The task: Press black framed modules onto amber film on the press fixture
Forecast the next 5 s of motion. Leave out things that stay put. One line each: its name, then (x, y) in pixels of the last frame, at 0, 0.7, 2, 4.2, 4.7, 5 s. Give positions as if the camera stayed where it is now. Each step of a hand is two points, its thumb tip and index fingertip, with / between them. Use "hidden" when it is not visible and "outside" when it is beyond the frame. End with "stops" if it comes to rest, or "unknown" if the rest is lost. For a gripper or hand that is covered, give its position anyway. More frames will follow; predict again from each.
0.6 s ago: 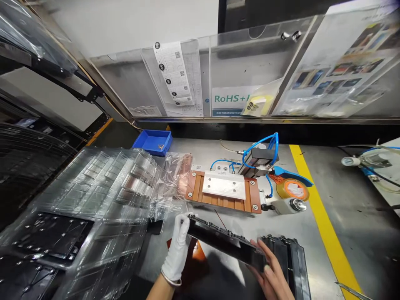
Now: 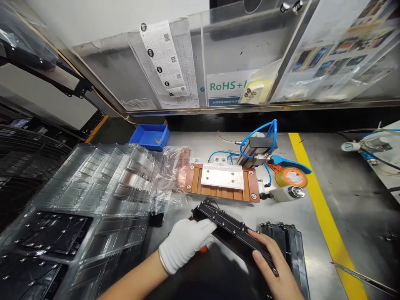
black framed module: (234, 235) (232, 241) (225, 243) (109, 181) stops
left hand: (212, 237)/(218, 230) (208, 241)/(213, 229) (197, 258)/(199, 246) (180, 271)/(178, 237) unknown
right hand: (252, 249)/(246, 234) (251, 253)/(245, 239) (242, 255)/(236, 242) unknown

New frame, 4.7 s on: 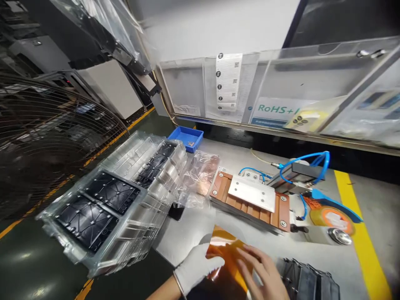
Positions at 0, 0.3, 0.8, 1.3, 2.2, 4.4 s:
amber film sheet: hidden hidden (238, 257) (303, 265) (257, 237) (252, 191)
stack of amber film sheets: (226, 260) (231, 252) (239, 285) (234, 275) (224, 243) (224, 243)
right hand: (241, 264)/(239, 247) (230, 268)/(225, 256) (251, 259)/(246, 262) (357, 270)/(351, 269) (286, 237)/(271, 244) (308, 230)/(306, 221)

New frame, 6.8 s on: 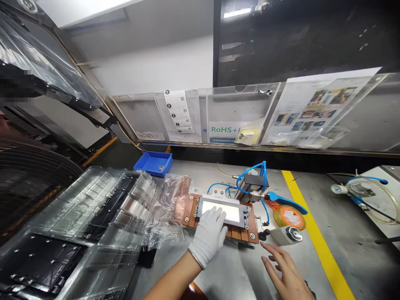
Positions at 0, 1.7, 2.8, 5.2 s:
black framed module: (222, 212) (220, 276) (229, 279) hidden
left hand: (227, 230)/(227, 216) (181, 247)/(187, 239) (213, 293)/(212, 280) unknown
right hand: (265, 254)/(261, 240) (254, 297)/(241, 274) outside/(243, 281) (299, 216)/(303, 219)

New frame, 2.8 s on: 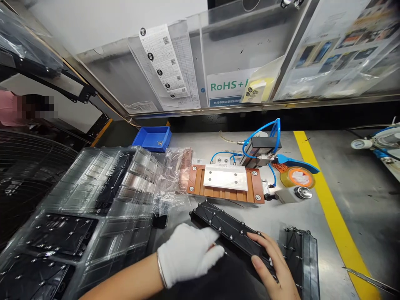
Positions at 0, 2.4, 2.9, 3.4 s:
black framed module: (234, 238) hidden hidden (204, 252)
small white wiping cloth: (301, 176) (303, 175) (350, 205) (308, 194)
right hand: (254, 252)/(248, 236) (307, 176)/(312, 178) (344, 185)/(338, 199) (315, 202)/(301, 193)

